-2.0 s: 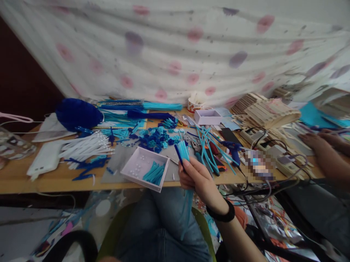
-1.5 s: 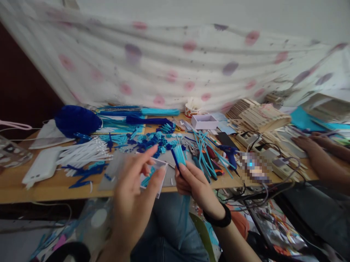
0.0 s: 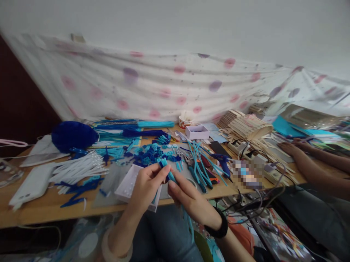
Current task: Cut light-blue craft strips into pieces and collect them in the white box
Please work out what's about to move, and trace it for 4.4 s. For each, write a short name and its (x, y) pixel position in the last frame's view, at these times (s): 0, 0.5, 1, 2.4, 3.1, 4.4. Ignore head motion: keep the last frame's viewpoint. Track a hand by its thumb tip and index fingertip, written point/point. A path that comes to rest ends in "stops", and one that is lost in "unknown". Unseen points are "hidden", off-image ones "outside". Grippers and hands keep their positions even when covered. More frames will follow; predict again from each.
bundle of light-blue craft strips: (175, 183) (174, 177) (174, 178) (171, 178) (172, 177) (169, 177)
short dark-blue craft strip: (161, 166) (160, 165) (163, 168) (163, 175) (166, 175) (161, 172)
left hand: (171, 165)/(170, 176) (170, 164)/(170, 163) (170, 168)/(166, 153) (164, 159)/(156, 152) (164, 170)/(161, 159) (163, 169)/(165, 164)
right hand: (169, 182)/(163, 185) (171, 179)/(170, 189) (170, 181)/(169, 192) (169, 183)/(167, 193) (170, 182)/(168, 193) (166, 181)/(165, 194)

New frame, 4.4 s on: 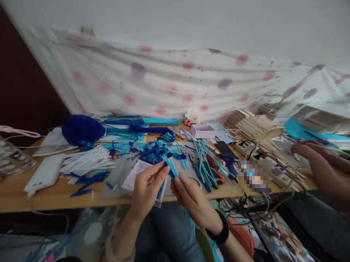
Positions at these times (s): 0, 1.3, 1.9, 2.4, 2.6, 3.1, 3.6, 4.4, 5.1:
bundle of light-blue craft strips: (177, 175) (171, 177) (171, 174) (171, 173) (173, 173) (175, 174) (185, 178) (199, 194) (209, 217)
left hand: (172, 166)/(173, 161) (166, 164)/(167, 164) (165, 162)/(166, 164) (166, 162)/(167, 162) (168, 161)/(168, 161) (172, 163)/(169, 162) (155, 142)/(150, 141) (179, 171)/(184, 175) (174, 182)/(174, 191)
right hand: (173, 179)/(172, 191) (170, 181)/(162, 186) (171, 178)/(168, 187) (171, 178)/(171, 187) (172, 176)/(173, 188) (175, 179)/(175, 189) (186, 180)/(185, 192) (183, 174)/(185, 185) (185, 189)/(187, 203)

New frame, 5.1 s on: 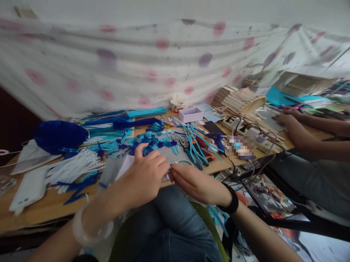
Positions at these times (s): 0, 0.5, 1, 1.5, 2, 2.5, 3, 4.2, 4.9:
bundle of light-blue craft strips: (197, 193) (190, 191) (165, 154) (159, 158) (163, 154) (162, 156) (156, 160) (159, 165) (158, 165)
left hand: (161, 169)/(163, 177) (162, 162)/(163, 169) (155, 151)/(161, 149) (156, 156)/(164, 152) (154, 152)/(163, 148) (157, 158)/(167, 154) (154, 161)/(160, 156) (156, 158)/(160, 160) (152, 150)/(153, 151)
right hand: (172, 173)/(176, 185) (173, 169)/(168, 173) (165, 160)/(165, 173) (159, 166)/(157, 177) (163, 162)/(161, 165) (162, 160)/(165, 170) (157, 165)/(158, 182) (159, 169)/(158, 179) (159, 171)/(157, 165)

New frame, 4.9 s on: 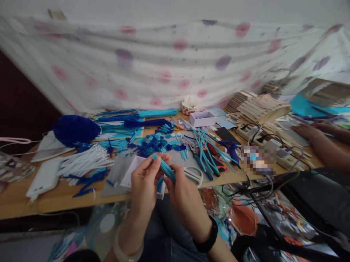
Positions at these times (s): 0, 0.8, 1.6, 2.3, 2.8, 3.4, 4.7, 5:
bundle of light-blue craft strips: (168, 171) (166, 171) (196, 204) (207, 214) (203, 216) (179, 195) (160, 178) (158, 174)
left hand: (163, 156)/(163, 156) (168, 162)/(170, 162) (154, 185)/(168, 189) (161, 194)/(165, 197) (159, 190)/(171, 181) (160, 183)/(172, 165) (152, 154)/(160, 164) (150, 156)/(162, 162)
right hand: (167, 177)/(166, 170) (162, 177)/(159, 167) (169, 190)/(173, 202) (169, 198)/(177, 209) (172, 186)/(176, 199) (167, 178)/(164, 199) (156, 185)/(153, 172) (156, 180)/(155, 182)

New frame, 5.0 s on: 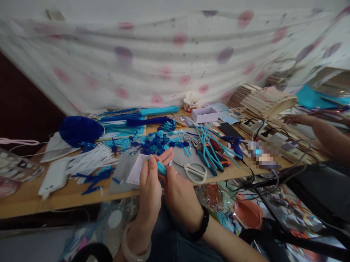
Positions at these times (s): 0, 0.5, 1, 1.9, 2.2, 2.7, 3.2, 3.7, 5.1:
bundle of light-blue craft strips: (162, 170) (185, 194) (181, 194) (177, 194) (173, 191) (165, 180) (161, 181) (159, 176) (158, 178)
left hand: (154, 154)/(166, 159) (159, 186)/(178, 164) (166, 194)/(166, 199) (170, 202)/(180, 199) (170, 197)/(175, 202) (168, 183)/(168, 185) (168, 177)/(177, 181) (167, 169)/(170, 182) (158, 159)/(161, 169)
right hand: (161, 177)/(160, 178) (165, 174)/(173, 188) (172, 199)/(181, 207) (177, 191)/(182, 206) (173, 188)/(175, 204) (169, 186)/(170, 201) (161, 190)/(166, 209) (161, 190)/(167, 212) (156, 183)/(155, 197)

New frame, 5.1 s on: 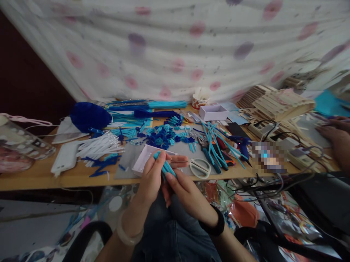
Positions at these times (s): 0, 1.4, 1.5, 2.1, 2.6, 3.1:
bundle of light-blue craft strips: (166, 167) (165, 168) (166, 164) (171, 151) (170, 147) (158, 150)
left hand: (168, 150)/(169, 159) (166, 142)/(164, 157) (167, 143)/(167, 151) (176, 145)/(171, 143) (169, 144)/(171, 142) (162, 144)/(160, 148)
right hand: (164, 172)/(161, 185) (165, 177)/(165, 172) (169, 172)/(167, 170) (177, 163)/(172, 173) (177, 158)/(181, 168) (172, 161)/(170, 179)

